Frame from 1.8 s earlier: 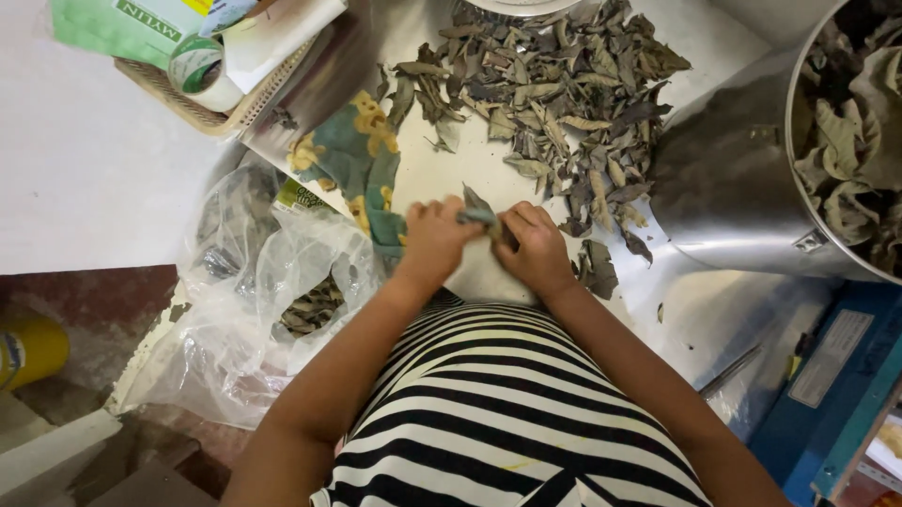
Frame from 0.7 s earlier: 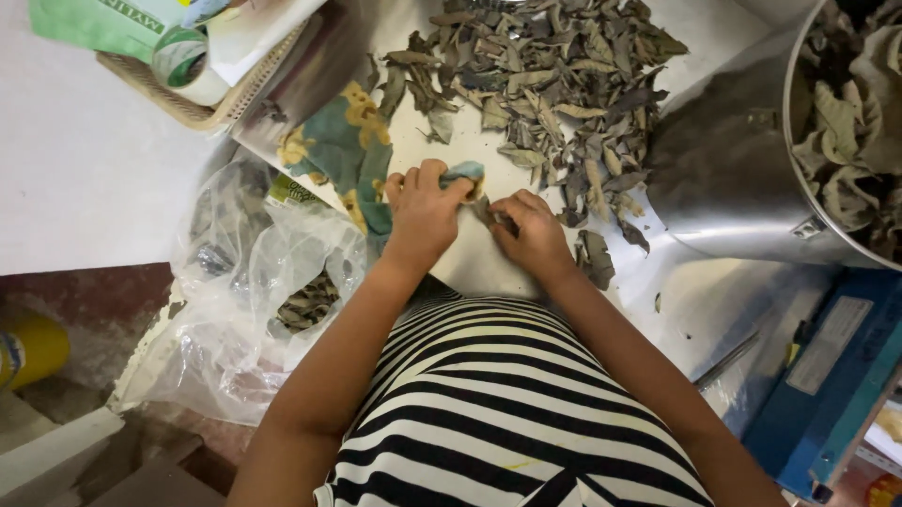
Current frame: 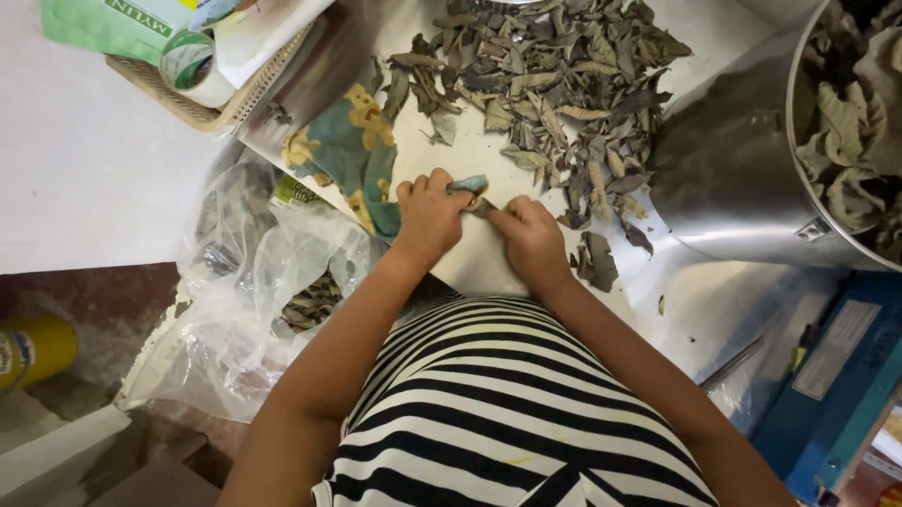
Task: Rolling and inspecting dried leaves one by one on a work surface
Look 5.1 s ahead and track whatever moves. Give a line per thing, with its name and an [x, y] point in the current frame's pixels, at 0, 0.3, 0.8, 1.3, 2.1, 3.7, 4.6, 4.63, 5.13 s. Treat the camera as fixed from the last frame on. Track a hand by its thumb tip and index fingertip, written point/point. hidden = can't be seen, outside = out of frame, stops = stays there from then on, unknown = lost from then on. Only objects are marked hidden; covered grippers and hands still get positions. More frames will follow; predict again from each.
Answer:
narrow dried leaf: [481, 207] [486, 213] [495, 222] [499, 215] [484, 207] [498, 214] hidden hidden hidden
left hand: [461, 203]/[465, 206] [461, 230]/[467, 228] [470, 226]/[480, 221] [481, 215]/[487, 212] [442, 213]/[434, 195] [481, 222]/[481, 223] [456, 211]/[462, 195] stops
right hand: [502, 217]/[492, 215] [496, 230]/[488, 210] [493, 232]/[494, 212] [493, 230]/[498, 206] [515, 208]/[510, 217] [503, 230]/[507, 227] unknown

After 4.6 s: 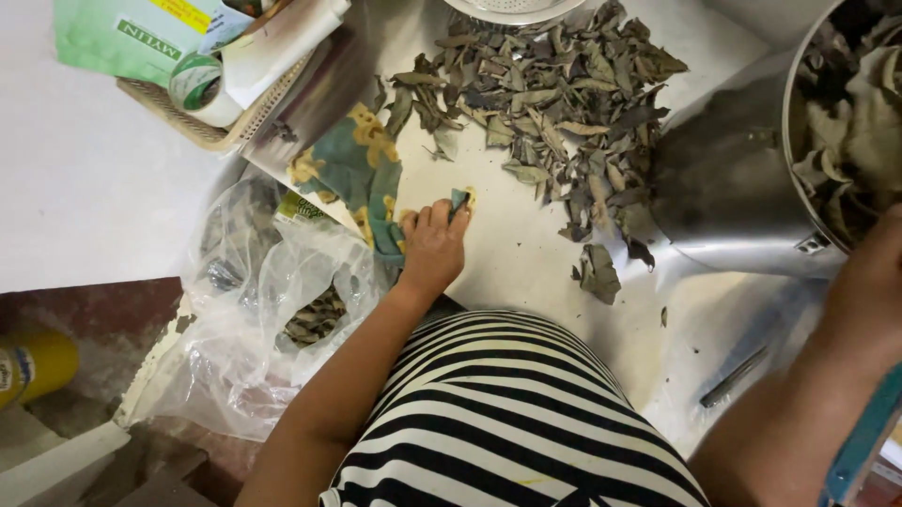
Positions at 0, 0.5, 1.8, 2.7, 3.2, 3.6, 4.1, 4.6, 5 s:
short broad dried leaf: [499, 132] [499, 132] [496, 228] [503, 234] [510, 236] [515, 236] [516, 235] [506, 238] [509, 244]
left hand: [461, 225]/[466, 210] [464, 227]/[470, 211] [491, 223]/[483, 192] [483, 246]/[485, 228] [478, 251]/[488, 237] [482, 259]/[495, 259] [495, 248]/[501, 248] [482, 257]/[498, 257] [480, 253]/[499, 256]
right hand: [844, 215]/[848, 235] [526, 197]/[512, 193] [504, 239]/[493, 219] [501, 250]/[494, 241] [503, 255]/[495, 224] [509, 254]/[504, 223] [513, 255]/[508, 227] [511, 260]/[505, 232] [506, 270]/[503, 237]

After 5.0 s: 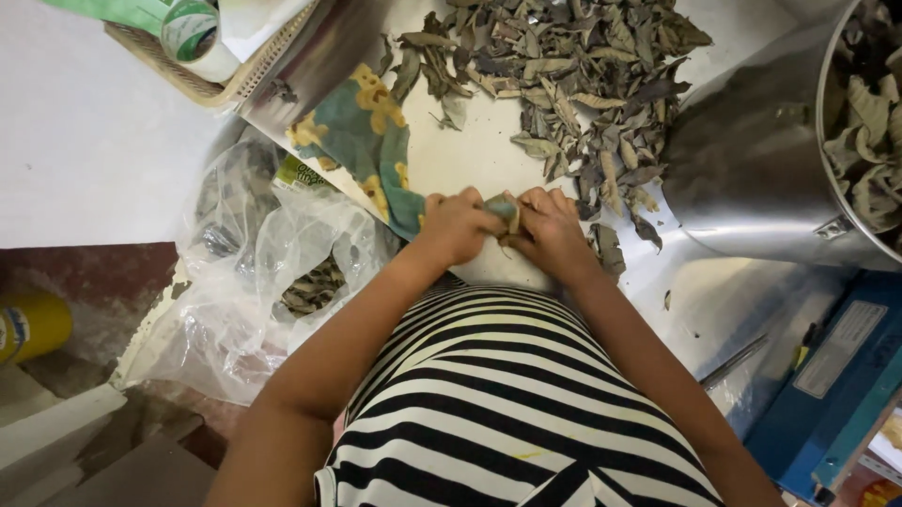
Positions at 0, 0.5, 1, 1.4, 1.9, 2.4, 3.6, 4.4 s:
short broad dried leaf: [513, 218] [491, 218] stops
left hand: [482, 227]/[502, 231] [465, 205]/[472, 203] [466, 205]/[474, 206] [468, 200]/[472, 199] [469, 214]/[472, 213] [474, 214]/[475, 217] [478, 214]/[481, 218] [444, 192]/[450, 185]
right hand: [508, 246]/[507, 211] [507, 244]/[490, 204] [493, 233]/[493, 220] [496, 236]/[489, 215] [494, 234]/[486, 221] [493, 230]/[492, 229] [496, 226]/[496, 231] [485, 246]/[492, 215]

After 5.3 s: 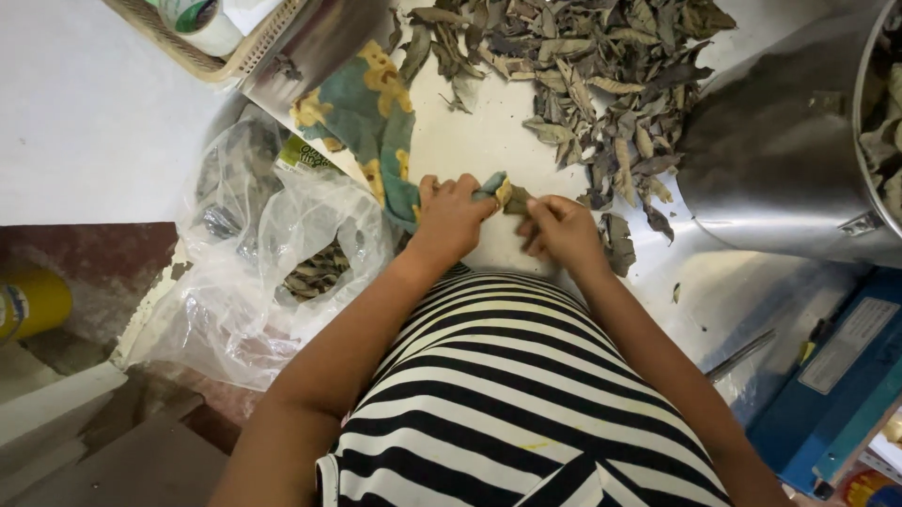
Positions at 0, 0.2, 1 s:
right hand: [529, 201]/[526, 212] [539, 216]/[533, 222] [531, 220]/[524, 221]

